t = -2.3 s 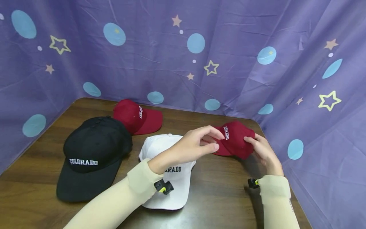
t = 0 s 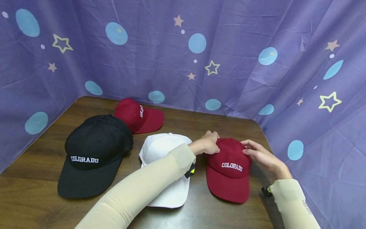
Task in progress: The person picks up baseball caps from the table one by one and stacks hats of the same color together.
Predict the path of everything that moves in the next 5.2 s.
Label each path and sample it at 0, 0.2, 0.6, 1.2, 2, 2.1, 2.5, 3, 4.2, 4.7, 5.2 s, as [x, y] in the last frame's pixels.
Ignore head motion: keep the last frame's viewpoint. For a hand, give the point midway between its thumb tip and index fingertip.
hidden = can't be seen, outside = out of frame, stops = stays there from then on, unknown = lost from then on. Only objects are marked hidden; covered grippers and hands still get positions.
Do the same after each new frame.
red COLORADO baseball cap: [137, 116] [137, 116] [137, 116] [137, 116] [137, 116] [137, 116] [137, 117] [144, 118] [186, 100] [207, 138] [216, 159]
left hand: [214, 145] [213, 143] [212, 140] [200, 115] [131, 94] [126, 96] [119, 100] [123, 102] [182, 79] [209, 112] [218, 134]
right hand: [236, 148] [235, 147] [236, 145] [237, 134] [217, 131] [214, 133] [210, 136] [210, 138] [228, 120] [233, 109] [235, 136]

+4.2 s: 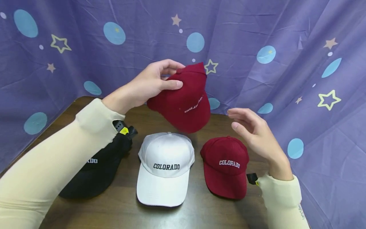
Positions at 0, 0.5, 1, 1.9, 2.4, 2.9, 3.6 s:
red COLORADO baseball cap: [183, 99] [204, 136] [214, 158] [234, 168] [232, 170] [229, 169] hidden
left hand: [179, 77] [207, 111] [216, 132] [222, 141] [221, 143] [216, 142] unknown
right hand: [226, 118] [231, 108] [233, 134] [255, 144] [249, 149] [241, 149] unknown

